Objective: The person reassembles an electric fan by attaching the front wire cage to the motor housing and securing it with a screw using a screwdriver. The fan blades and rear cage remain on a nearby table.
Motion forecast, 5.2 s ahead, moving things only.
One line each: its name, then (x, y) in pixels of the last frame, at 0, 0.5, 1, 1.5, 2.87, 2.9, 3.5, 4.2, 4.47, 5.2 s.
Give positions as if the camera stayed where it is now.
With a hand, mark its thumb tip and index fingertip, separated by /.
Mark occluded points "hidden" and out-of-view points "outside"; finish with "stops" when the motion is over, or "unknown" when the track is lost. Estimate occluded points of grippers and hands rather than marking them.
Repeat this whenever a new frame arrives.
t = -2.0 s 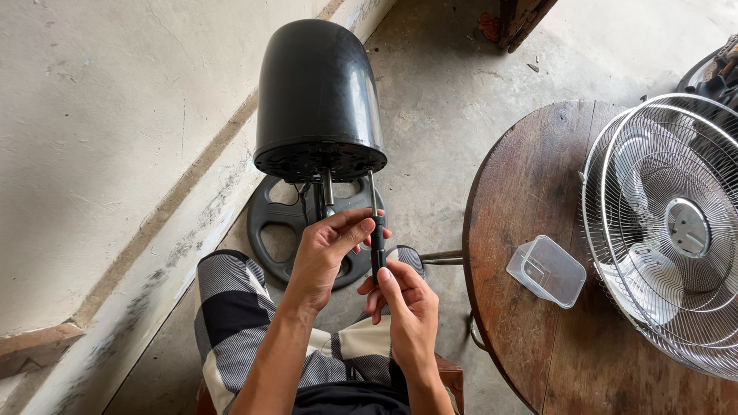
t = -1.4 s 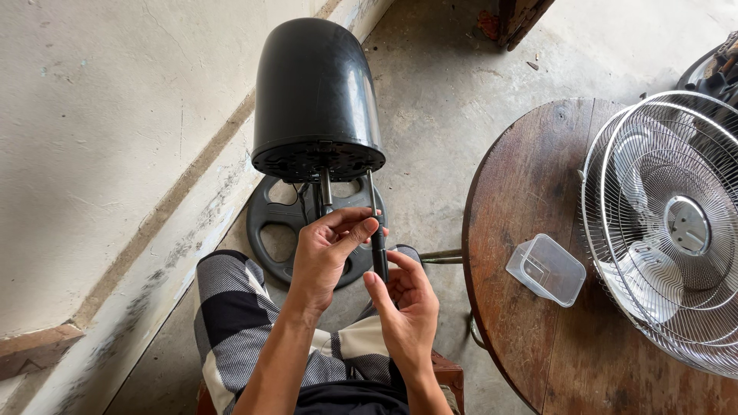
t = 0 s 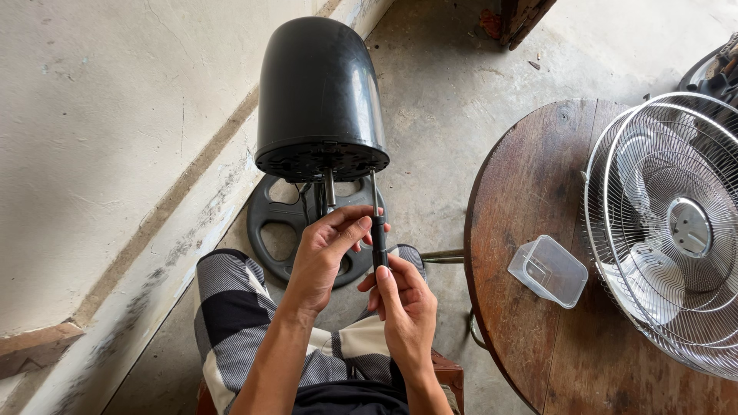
left hand: (367, 222)/(380, 214) (369, 224)/(382, 216) (367, 224)/(379, 215) (371, 225)/(377, 214) (368, 223)/(377, 214) (368, 223)/(376, 215) (368, 224)/(370, 215) (335, 220)/(329, 218) (339, 195)/(325, 183) (347, 174)/(366, 120)
right hand: (382, 270)/(376, 255) (387, 270)/(373, 256) (389, 269)/(367, 258) (370, 275)/(367, 268) (364, 279)/(365, 271) (362, 280)/(365, 272) (367, 276)/(360, 272) (380, 268)/(378, 261) (378, 256)/(378, 246) (380, 228)/(372, 222)

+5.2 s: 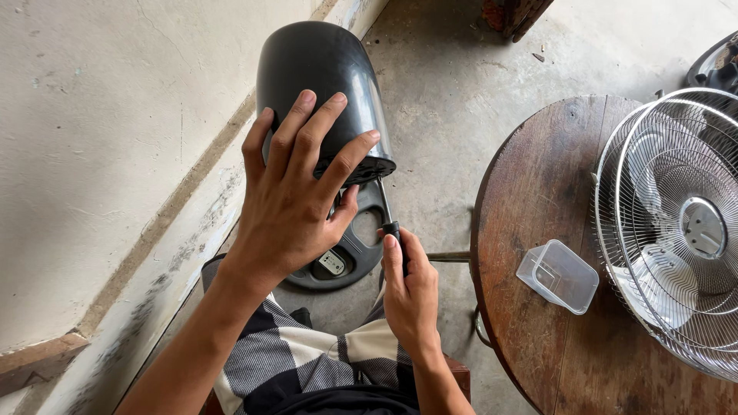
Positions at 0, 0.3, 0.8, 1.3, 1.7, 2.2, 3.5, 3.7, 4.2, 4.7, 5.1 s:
left hand: (354, 187)/(373, 134) (349, 186)/(372, 138) (352, 187)/(370, 140) (355, 190)/(369, 140) (356, 190)/(371, 142) (357, 184)/(371, 143) (357, 182)/(372, 145) (357, 181)/(371, 144) (363, 210)/(309, 152) (362, 204)/(311, 147) (362, 201)/(308, 145)
right hand: (388, 240)/(379, 232) (390, 239)/(375, 233) (396, 239)/(370, 241) (400, 236)/(370, 246) (402, 235)/(369, 246) (386, 237)/(384, 232) (396, 232)/(365, 234) (394, 230)/(362, 233) (383, 239)/(387, 229) (395, 222)/(387, 218) (397, 218)/(382, 211)

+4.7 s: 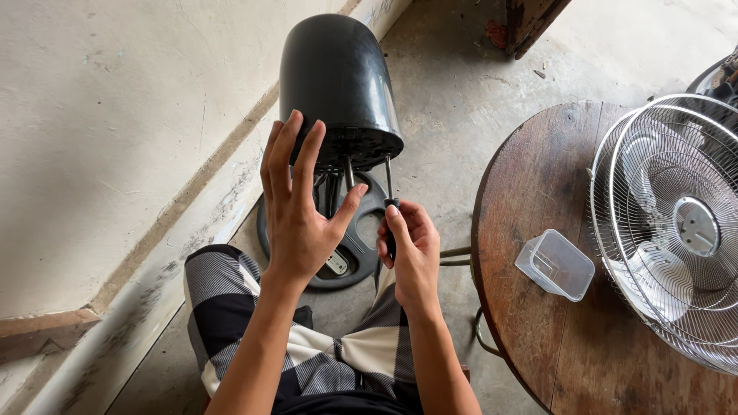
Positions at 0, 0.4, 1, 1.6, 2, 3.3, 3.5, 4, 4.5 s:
left hand: (364, 187)/(318, 127) (364, 184)/(316, 124) (366, 187)/(319, 119) (366, 180)/(374, 143) (352, 199)/(328, 173) (393, 202)/(394, 201) (394, 201)/(391, 199) (388, 201)/(389, 205) (386, 209)/(397, 210)
right hand: (394, 209)/(387, 206) (397, 204)/(382, 199) (406, 203)/(376, 201) (388, 217)/(392, 206) (393, 213)/(386, 206) (408, 212)/(383, 203) (397, 227)/(384, 218) (394, 238)/(388, 225) (399, 235)/(381, 226)

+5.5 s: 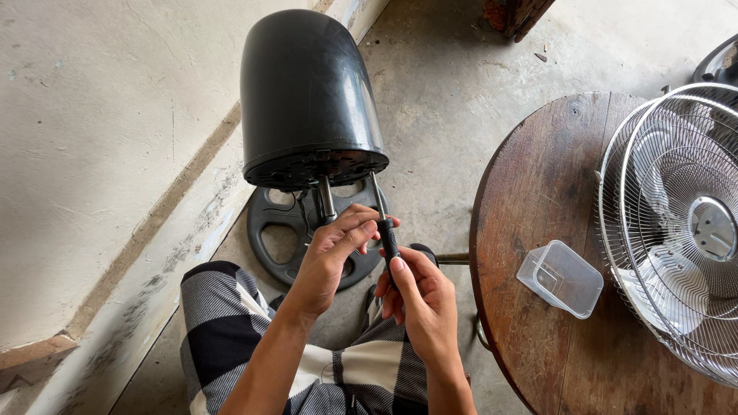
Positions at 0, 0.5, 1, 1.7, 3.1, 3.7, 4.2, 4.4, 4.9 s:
left hand: (372, 224)/(394, 225) (378, 227)/(385, 228) (372, 225)/(386, 223) (379, 223)/(380, 228) (359, 210)/(358, 144) stops
right hand: (397, 262)/(383, 253) (390, 268)/(386, 249) (392, 269)/(388, 252) (402, 258)/(374, 256) (395, 230)/(373, 236) (402, 229)/(377, 244) (406, 227)/(379, 245) (408, 226)/(380, 244) (403, 225)/(366, 238)

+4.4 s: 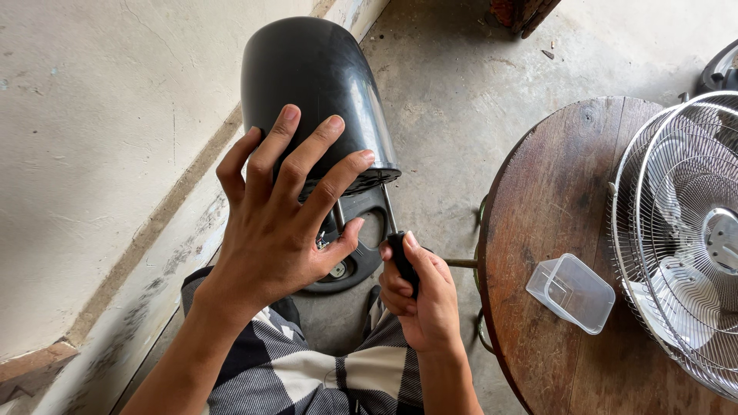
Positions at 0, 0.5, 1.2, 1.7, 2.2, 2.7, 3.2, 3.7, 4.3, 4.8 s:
right hand: (415, 237)/(386, 256) (411, 237)/(372, 249) (397, 243)/(388, 236) (406, 242)/(374, 239) (392, 246)/(393, 236) (405, 242)/(386, 233) (388, 248)/(400, 235) (395, 245)/(393, 235) (405, 239)/(384, 236) (410, 235)/(382, 240)

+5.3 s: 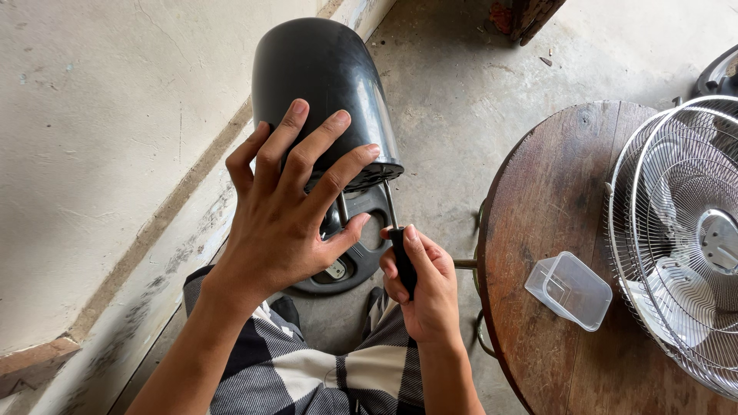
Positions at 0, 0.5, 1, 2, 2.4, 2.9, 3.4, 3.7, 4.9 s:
right hand: (416, 230)/(384, 236) (418, 230)/(386, 236) (417, 231)/(385, 236) (396, 272)/(400, 236) (393, 276)/(401, 240) (391, 282)/(391, 260) (392, 281)/(392, 258) (390, 279)/(395, 257) (409, 269)/(384, 260)

